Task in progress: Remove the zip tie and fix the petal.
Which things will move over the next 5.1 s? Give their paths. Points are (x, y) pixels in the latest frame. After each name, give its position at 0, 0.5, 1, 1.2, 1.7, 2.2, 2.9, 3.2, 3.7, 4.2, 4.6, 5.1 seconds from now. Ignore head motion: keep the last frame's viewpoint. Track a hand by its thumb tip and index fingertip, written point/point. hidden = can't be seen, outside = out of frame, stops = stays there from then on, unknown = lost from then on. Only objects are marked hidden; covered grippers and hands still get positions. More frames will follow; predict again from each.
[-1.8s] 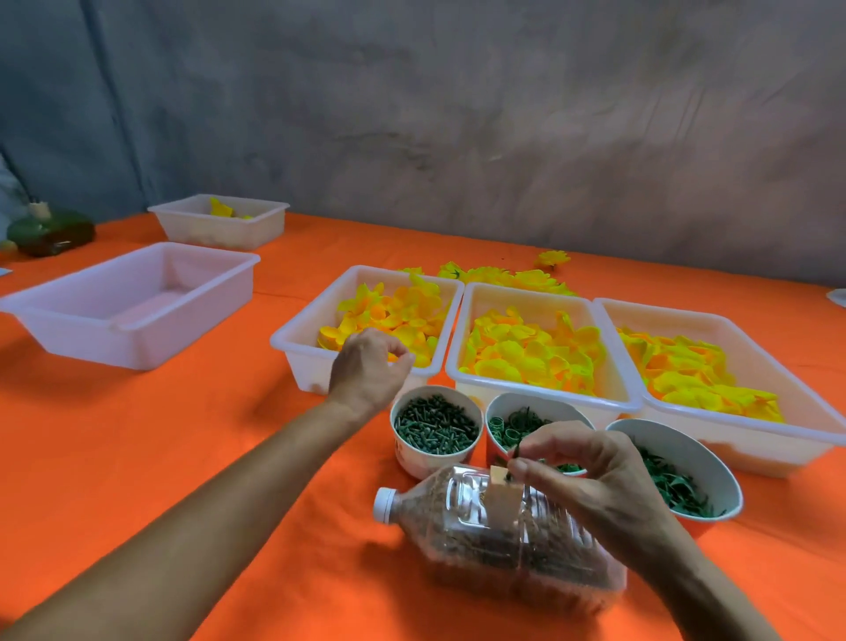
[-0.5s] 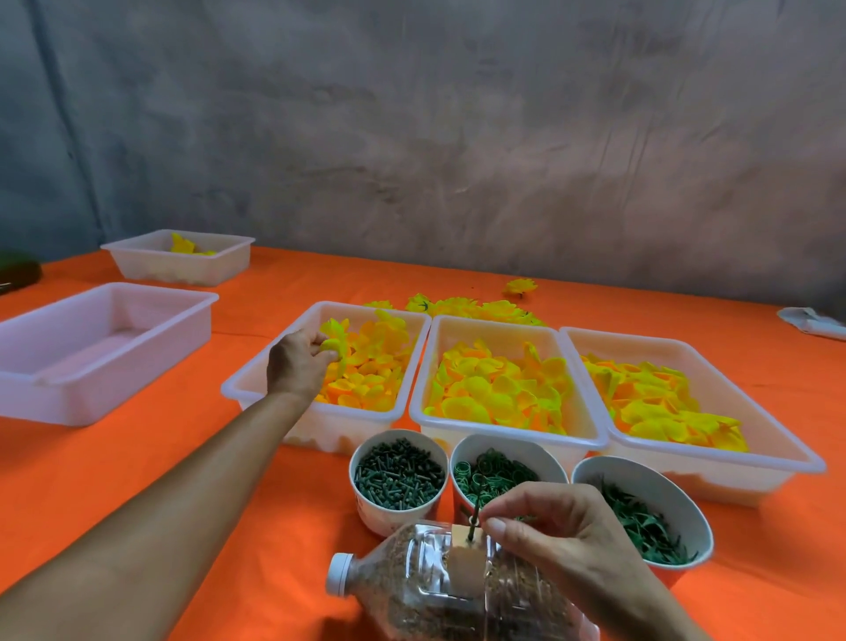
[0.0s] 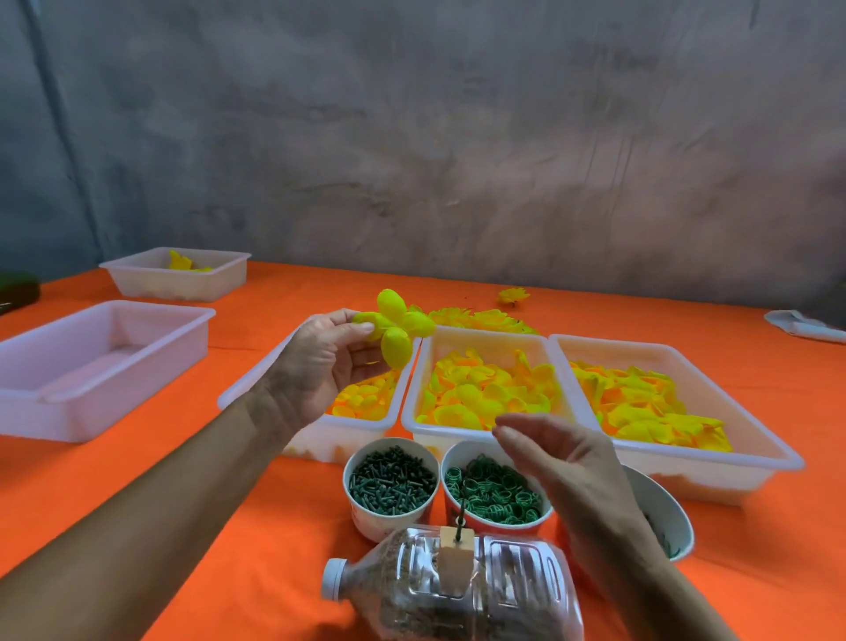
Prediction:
small yellow four-lobed petal: (394, 325) (487, 379) (478, 408) (480, 432) (471, 447) (466, 457) (471, 473) (478, 446) (465, 441) (461, 456) (463, 463) (463, 468)
left hand: (375, 326)/(378, 321) (473, 380)/(484, 371) (479, 410)/(482, 395) (481, 433)/(477, 428) (472, 435)/(463, 432) (474, 450)/(469, 453) (476, 469)/(474, 467) (452, 430)/(458, 460) (476, 460)/(480, 478) (465, 451)/(469, 451) (461, 459)/(463, 458) (469, 471)/(475, 451)
right hand: (489, 439)/(484, 422) (473, 376)/(482, 350) (488, 426)/(460, 378) (490, 444)/(471, 400) (483, 460)/(466, 412) (462, 459)/(461, 426) (467, 470)/(462, 447) (484, 447)/(483, 423) (458, 441)/(463, 407) (455, 452)/(459, 421) (461, 459)/(458, 441) (469, 476)/(457, 435)

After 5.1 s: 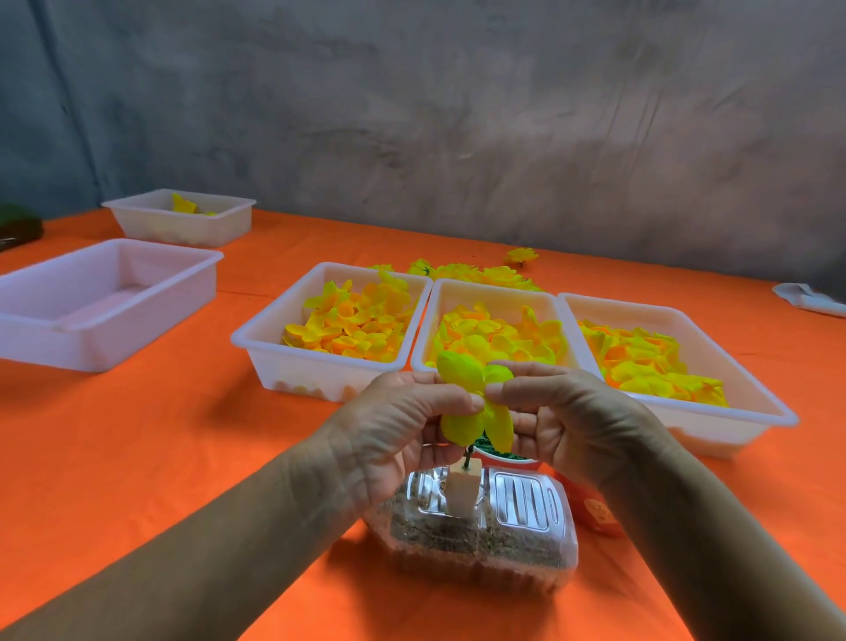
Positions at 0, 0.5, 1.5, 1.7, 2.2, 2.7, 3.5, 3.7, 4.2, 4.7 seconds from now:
small yellow four-lobed petal: (477, 400) (478, 406) (473, 445) (472, 452) (469, 457) (472, 465) stops
left hand: (483, 403)/(489, 386) (478, 388)/(484, 390) (472, 426)/(468, 434) (470, 437)/(462, 442) (466, 446)/(451, 447) (461, 442)/(462, 412) (481, 448)/(470, 440) stops
right hand: (484, 405)/(471, 371) (476, 406)/(465, 380) (467, 441)/(473, 409) (468, 450)/(474, 415) (467, 459)/(472, 430) (481, 453)/(483, 426) (493, 428)/(482, 415) (486, 416)/(475, 413) (487, 421)/(478, 423) (495, 405)/(492, 391)

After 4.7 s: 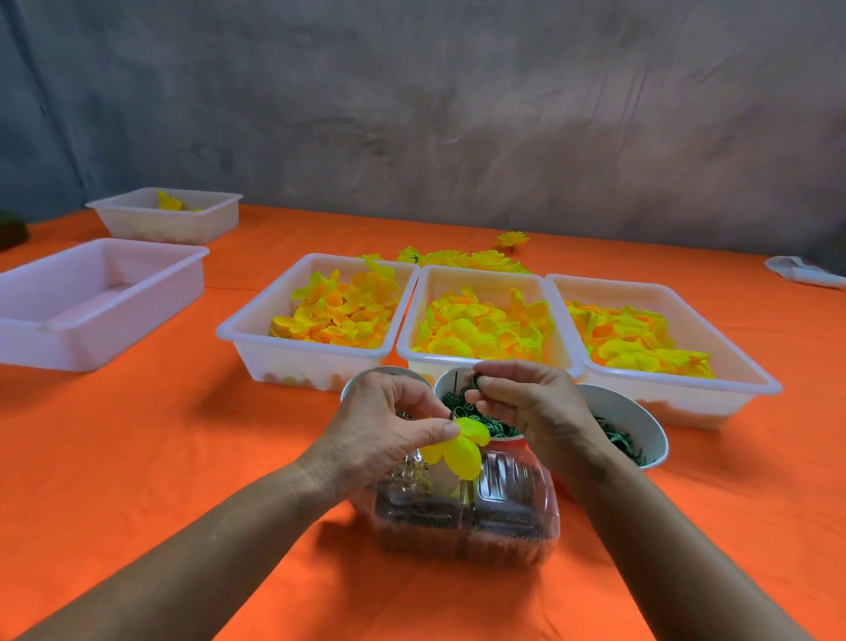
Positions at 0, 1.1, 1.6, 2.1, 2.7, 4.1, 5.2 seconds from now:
green plastic ring spacer: (473, 383) (488, 376) (483, 380) (472, 364) (451, 372) (453, 379) (452, 398)
right hand: (477, 386)/(473, 371) (486, 392)/(483, 373) (486, 389)/(482, 373) (482, 382)/(470, 353) (453, 389)/(447, 363) (443, 392)/(450, 376) (440, 418)/(444, 390)

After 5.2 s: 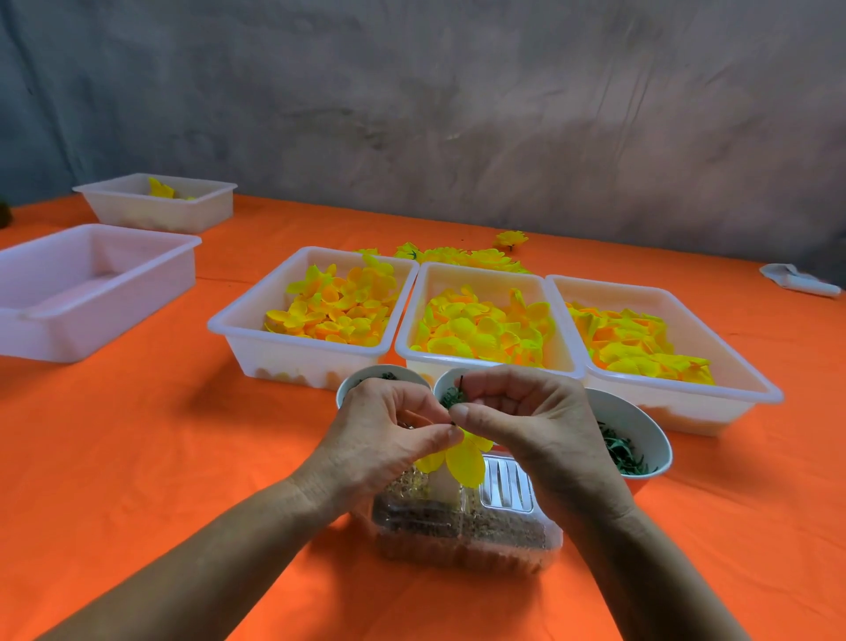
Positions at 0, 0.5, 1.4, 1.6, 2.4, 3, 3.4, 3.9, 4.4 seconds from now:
small yellow four-lobed petal: (459, 455) (452, 458) (445, 455) (444, 455) (440, 454) (447, 449) (449, 448) (454, 458) (452, 456)
green plastic ring spacer: (456, 400) (447, 421) (451, 427) (450, 426) (454, 432) stops
left hand: (471, 429)/(462, 431) (466, 433)/(457, 430) (448, 413)/(449, 422) (446, 419)/(462, 421) (444, 414)/(450, 399) (465, 438)/(463, 426) (457, 450)/(456, 430) (463, 433)/(457, 423) (465, 436)/(457, 426)
right hand: (444, 422)/(450, 393) (441, 430)/(440, 420) (451, 432)/(446, 420) (446, 433)/(448, 421) (472, 423)/(461, 416) (436, 473)/(458, 415) (451, 475)/(461, 461) (461, 456)/(470, 445) (481, 360)/(477, 356)

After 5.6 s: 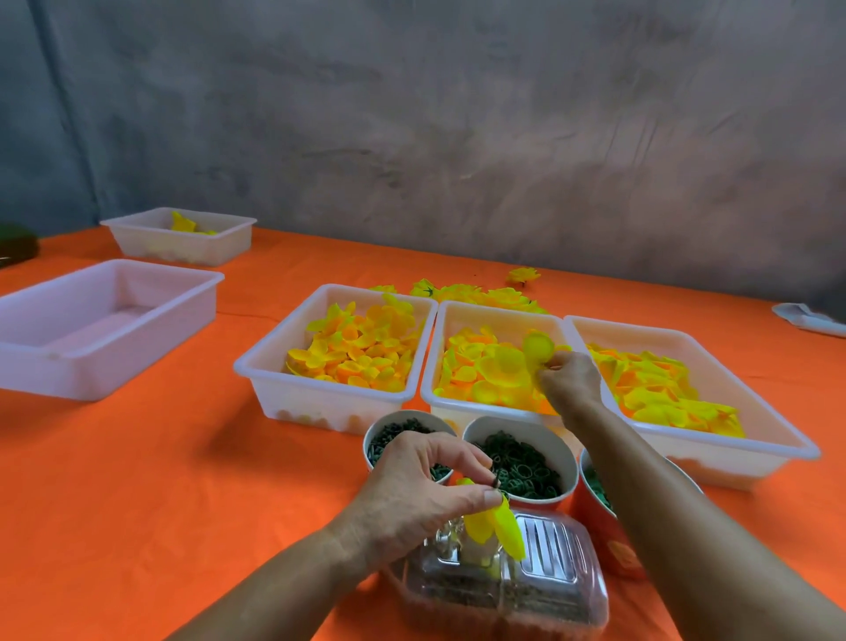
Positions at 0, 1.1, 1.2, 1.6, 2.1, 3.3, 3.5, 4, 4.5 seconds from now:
large yellow rounded petal: (521, 362) (563, 351) (554, 357) (527, 393) (515, 406) (502, 463) (505, 460) stops
left hand: (504, 493)/(501, 486) (499, 499)/(505, 483) (487, 490)/(500, 472) (497, 382)/(480, 356) (504, 394)/(498, 388) (490, 447)/(491, 435) (499, 443)/(501, 432) (507, 441)/(495, 435) (496, 437)/(497, 430)
right hand: (550, 379)/(538, 380) (550, 351)/(559, 354) (537, 359)/(545, 362) (512, 394)/(517, 385) (514, 403)/(515, 402) (520, 447)/(510, 433) (527, 443)/(516, 427) (564, 422)/(553, 406) (524, 452)/(519, 397)

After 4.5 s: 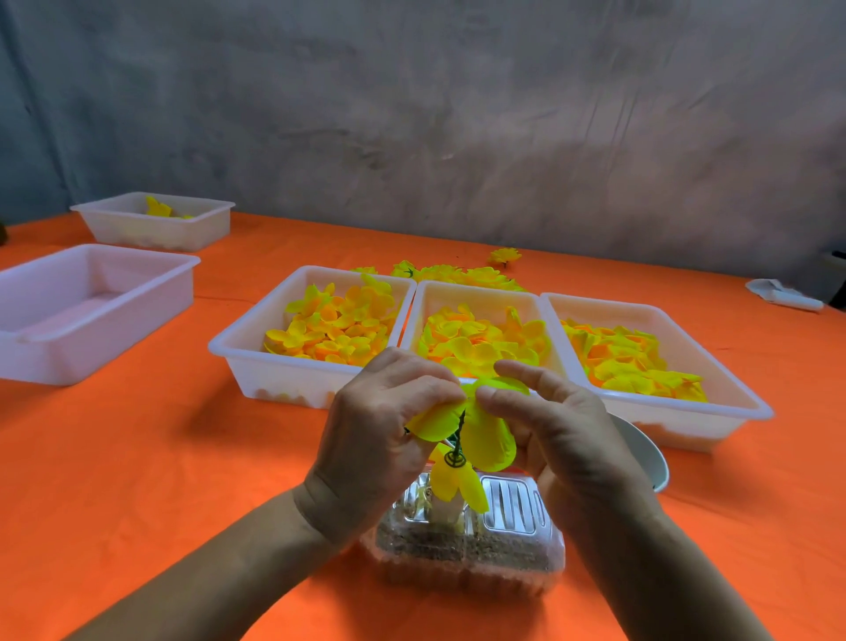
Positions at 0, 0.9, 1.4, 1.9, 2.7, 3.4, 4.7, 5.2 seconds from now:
large yellow rounded petal: (469, 418) (462, 440) (460, 457) (462, 457) (461, 463) (460, 473) (459, 481) (460, 483)
left hand: (455, 399)/(457, 392) (457, 415)/(453, 403) (452, 439)/(447, 429) (445, 446)/(442, 442) (442, 463)/(437, 463) (474, 441)/(459, 430) (472, 454)/(459, 456) (473, 450)/(457, 456)
right hand: (476, 409)/(480, 362) (464, 417)/(470, 389) (457, 439)/(458, 403) (456, 445)/(453, 408) (452, 447)/(452, 414) (453, 452)/(453, 417) (489, 358)/(498, 366) (507, 351)/(502, 351)

